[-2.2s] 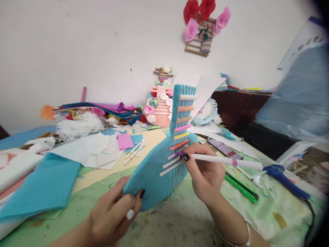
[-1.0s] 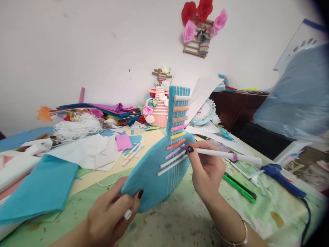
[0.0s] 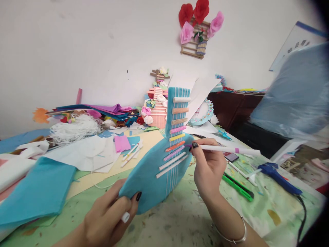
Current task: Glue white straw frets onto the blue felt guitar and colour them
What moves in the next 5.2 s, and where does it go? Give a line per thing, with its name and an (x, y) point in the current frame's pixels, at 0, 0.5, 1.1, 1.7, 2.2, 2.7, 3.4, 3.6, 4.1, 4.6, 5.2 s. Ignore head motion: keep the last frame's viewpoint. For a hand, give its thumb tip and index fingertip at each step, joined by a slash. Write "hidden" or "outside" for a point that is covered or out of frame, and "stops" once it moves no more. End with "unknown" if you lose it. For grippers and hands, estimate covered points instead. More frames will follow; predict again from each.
blue felt guitar: (158, 165) (157, 165) (157, 166) (158, 165) (157, 164) (138, 209) (133, 230) stops
white marker with purple tip: (222, 149) (224, 151) (223, 150) (223, 150) (229, 151) (206, 147) (166, 166) (167, 166) (169, 167) (169, 168) (166, 167)
left hand: (132, 194)/(124, 218) (133, 193)/(124, 218) (133, 192)/(123, 217) (133, 194)/(123, 221) (131, 192)/(124, 218) (128, 163)/(113, 158) (130, 173)/(122, 168) stops
right hand: (195, 144)/(195, 145) (197, 145)/(196, 147) (195, 145)/(195, 146) (195, 145)/(194, 147) (199, 144)/(198, 145) (191, 149)/(189, 147) (159, 173)/(158, 175) (161, 173)/(161, 176) (162, 174)/(162, 177) (164, 175)/(164, 177) (163, 174)/(160, 176)

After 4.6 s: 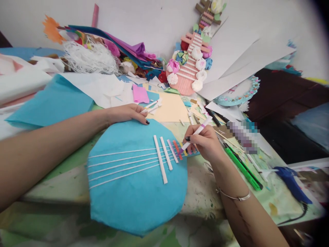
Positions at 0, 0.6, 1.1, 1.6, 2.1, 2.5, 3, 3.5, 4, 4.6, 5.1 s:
white marker with purple tip: (195, 134) (193, 132) (195, 138) (194, 137) (196, 133) (189, 131) (194, 136) (196, 131) (196, 135) stops
right hand: (187, 139)/(186, 141) (187, 138)/(183, 138) (188, 143)/(185, 145) (189, 143)/(186, 145) (188, 137)/(186, 139) (182, 133)/(180, 134) (185, 141)/(183, 143) (186, 134)/(183, 137) (179, 138)/(180, 140) stops

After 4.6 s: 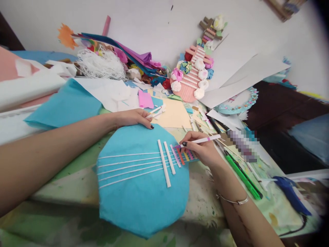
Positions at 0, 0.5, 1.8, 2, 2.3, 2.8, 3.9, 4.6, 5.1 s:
blue felt guitar: (149, 175) (149, 176) (146, 175) (146, 174) (146, 174) (145, 174) (144, 174) (146, 178) (149, 183)
white marker with purple tip: (198, 141) (198, 142) (200, 143) (201, 143) (204, 146) (206, 148) (205, 147) (209, 144) (200, 130)
right hand: (182, 145)/(183, 146) (183, 146)/(183, 146) (186, 149)/(185, 150) (185, 149)/(185, 151) (187, 157)/(187, 157) (191, 158)/(190, 158) (190, 156)/(189, 156) (189, 146)/(190, 141) (182, 142)/(181, 142)

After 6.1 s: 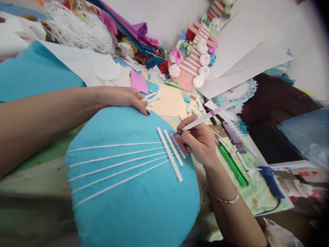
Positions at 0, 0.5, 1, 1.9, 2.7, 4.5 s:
left hand: (150, 115)/(141, 108) (150, 115)/(143, 110) (151, 115)/(140, 108) (151, 115)/(146, 112) (151, 115)/(143, 111) unknown
right hand: (181, 133)/(180, 132) (179, 134)/(178, 135) (179, 133)/(178, 134) (180, 137)/(180, 136) (180, 139)/(180, 139) (184, 145)/(184, 146)

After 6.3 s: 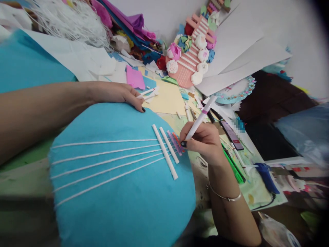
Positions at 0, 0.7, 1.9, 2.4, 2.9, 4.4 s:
white marker with purple tip: (199, 121) (200, 120) (210, 134) (204, 138) (197, 133) (196, 131)
right hand: (183, 143)/(182, 143) (184, 143)/(182, 142) (190, 140)/(187, 136) (186, 147)/(180, 148) (180, 137)/(176, 137) (178, 134)/(174, 134)

